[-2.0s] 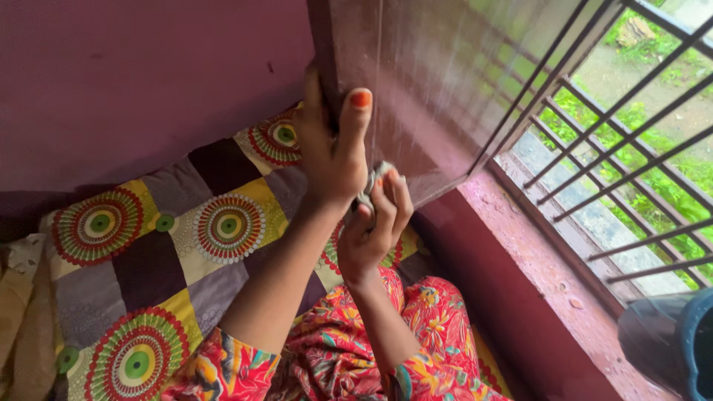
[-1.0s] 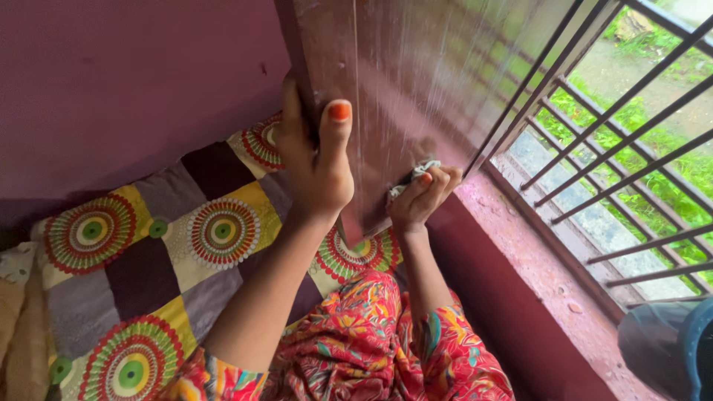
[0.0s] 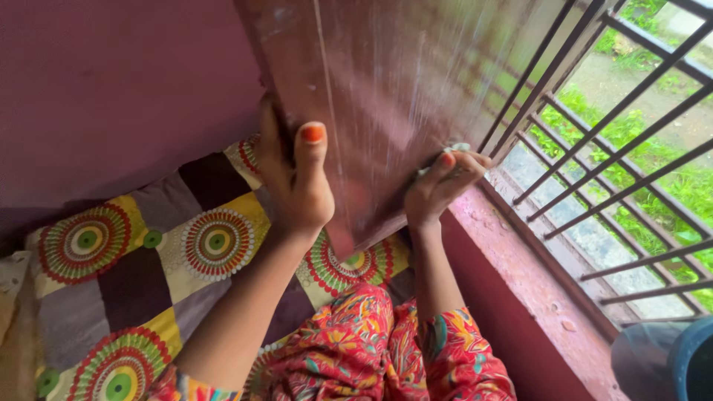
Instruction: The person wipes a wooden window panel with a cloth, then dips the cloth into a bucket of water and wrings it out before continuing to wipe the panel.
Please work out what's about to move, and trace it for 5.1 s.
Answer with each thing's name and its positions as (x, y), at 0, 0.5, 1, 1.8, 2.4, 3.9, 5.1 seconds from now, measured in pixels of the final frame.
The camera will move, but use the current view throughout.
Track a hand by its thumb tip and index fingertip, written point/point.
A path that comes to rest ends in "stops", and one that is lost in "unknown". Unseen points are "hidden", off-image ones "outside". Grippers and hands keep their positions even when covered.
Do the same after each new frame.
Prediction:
grey cleaning cloth: (446, 158) (486, 154) (476, 177) (392, 223) (384, 226) (364, 245) (350, 239)
brown wooden window panel: (396, 89) (403, 82) (394, 90) (401, 105) (401, 112) (392, 126) (400, 106)
left hand: (313, 131)/(308, 108) (318, 126)/(310, 96) (311, 132)/(300, 90) (316, 122)/(306, 93) (312, 125)/(303, 98) (317, 118)/(296, 80) (317, 115)/(291, 68)
right hand: (449, 157)/(452, 159) (524, 140)/(516, 137) (476, 181)/(479, 181) (401, 222)/(420, 213) (394, 222)/(416, 209) (366, 241)/(376, 232) (328, 237)/(331, 223)

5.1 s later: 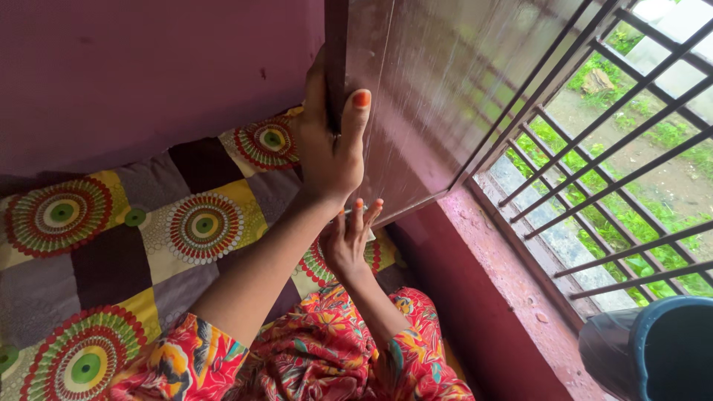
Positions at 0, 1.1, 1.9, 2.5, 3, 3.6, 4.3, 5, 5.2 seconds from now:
grey cleaning cloth: (356, 226) (361, 27) (354, 198) outside (325, 39) outside outside outside outside
brown wooden window panel: (435, 95) (442, 89) (441, 53) (451, 39) outside outside outside outside outside
left hand: (362, 96)/(335, 53) (155, 97)/(227, 37) (65, 67)/(169, 2) outside outside unknown
right hand: (334, 224)/(341, 208) (315, 60)/outside (314, 192)/(304, 173) outside (282, 45)/outside unknown

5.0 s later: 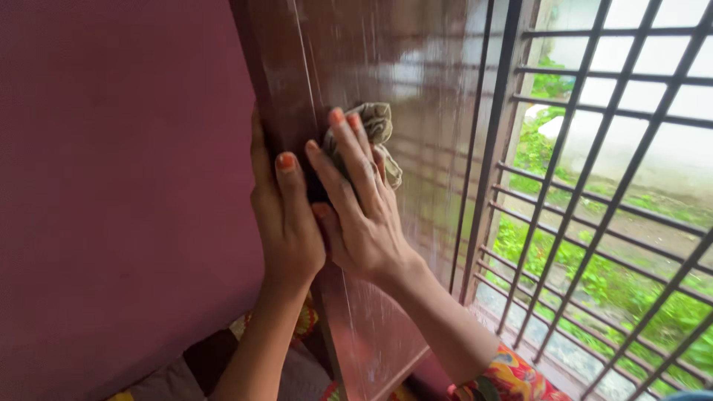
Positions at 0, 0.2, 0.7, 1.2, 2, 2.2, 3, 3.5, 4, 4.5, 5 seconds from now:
grey cleaning cloth: (370, 139) (366, 137) (442, 144) (378, 178) (466, 161) (465, 211) (383, 190) (421, 256) (359, 228) (398, 281) (378, 152)
brown wooden window panel: (379, 173) (383, 161) (386, 156) (385, 153) (380, 156) (387, 154) (386, 184) (377, 190) (379, 187) (380, 190) (375, 177)
left hand: (283, 164)/(270, 108) (294, 162)/(280, 106) (298, 157)/(270, 112) (294, 150)/(271, 105) (293, 152)/(268, 107) (296, 147)/(275, 101) (297, 153)/(304, 190) (288, 178)/(292, 210) (290, 182)/(300, 213) stops
right hand: (320, 198)/(316, 146) (337, 177)/(323, 140) (449, 140)/(454, 105) (368, 209)/(375, 163) (464, 163)/(484, 132) (460, 218)/(478, 195) (378, 203)/(399, 165) (417, 264)/(441, 244) (361, 237)/(366, 200) (404, 276)/(416, 245) (374, 164)/(396, 122)

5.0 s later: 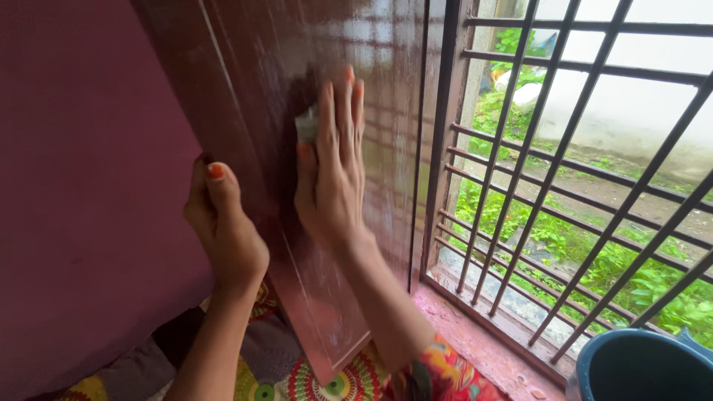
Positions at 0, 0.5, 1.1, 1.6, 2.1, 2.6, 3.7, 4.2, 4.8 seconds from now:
grey cleaning cloth: (312, 128) (396, 205) (413, 66) (422, 226) (396, 275) (332, 231) (322, 254) (343, 266) (305, 215)
brown wooden window panel: (312, 156) (318, 154) (312, 160) (318, 166) (326, 184) (333, 200) (313, 194) (320, 197) (318, 188)
left hand: (212, 167)/(232, 203) (214, 161)/(229, 203) (210, 172)/(223, 212) (206, 165)/(218, 209) (209, 169)/(222, 207) (214, 167)/(228, 202) (195, 165)/(223, 196) (201, 167)/(226, 199) (204, 167)/(229, 195)
right hand: (311, 142)/(327, 93) (396, 213)/(408, 185) (412, 71)/(425, 34) (420, 227)/(434, 207) (394, 278)/(410, 264) (330, 250)/(337, 220) (312, 260)/(327, 227) (324, 290)/(321, 270) (286, 230)/(305, 217)

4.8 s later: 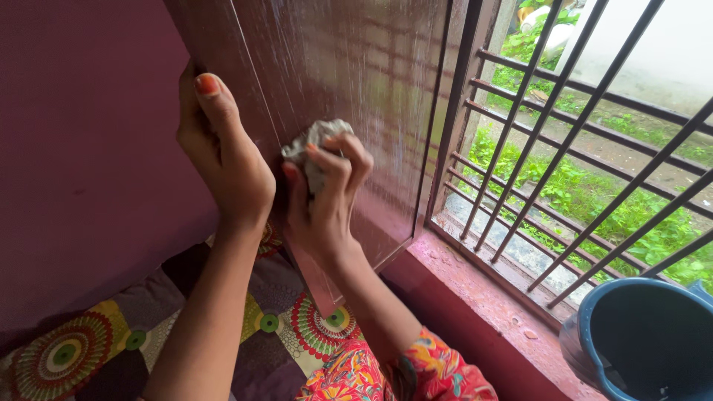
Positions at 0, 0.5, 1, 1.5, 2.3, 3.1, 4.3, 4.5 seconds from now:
grey cleaning cloth: (317, 150) (352, 225) (349, 219) (321, 138) (305, 152) (422, 290) outside outside
brown wooden window panel: (334, 117) (330, 122) (335, 123) (331, 128) (335, 139) (344, 157) (456, 250) (456, 250)
left hand: (204, 82)/(235, 120) (204, 86)/(230, 129) (211, 92)/(235, 138) (245, 173)/(258, 143) (248, 184)/(252, 215) (279, 178)/(275, 198) (682, 346)/(690, 311) (680, 346)/(687, 309)
right hand: (297, 166)/(318, 152) (334, 228)/(343, 232) (329, 225)/(340, 233) (307, 139)/(311, 143) (296, 159)/(301, 162) (456, 247)/(437, 263) outside/(669, 395) outside/(694, 394)

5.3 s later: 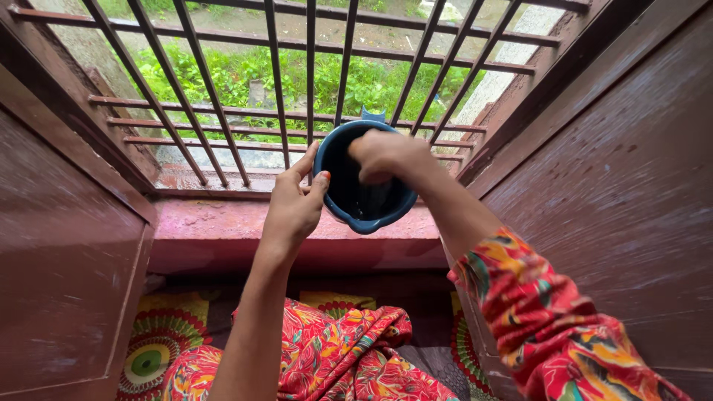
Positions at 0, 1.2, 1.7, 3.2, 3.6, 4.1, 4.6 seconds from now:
grey cleaning cloth: (371, 192) (358, 203) (376, 167) (375, 157) stops
left hand: (328, 174)/(317, 141) (329, 167)/(317, 137) (351, 131)/(373, 138) (362, 153)/(369, 151) (361, 136)/(371, 134) (354, 153)/(367, 145) (365, 136)/(378, 140)
right hand: (373, 176)/(369, 170) (361, 206)/(355, 197) (401, 152)/(380, 161) (357, 149)/(376, 158) (351, 137)/(361, 120) (358, 124)/(381, 111) (355, 129)/(371, 145)

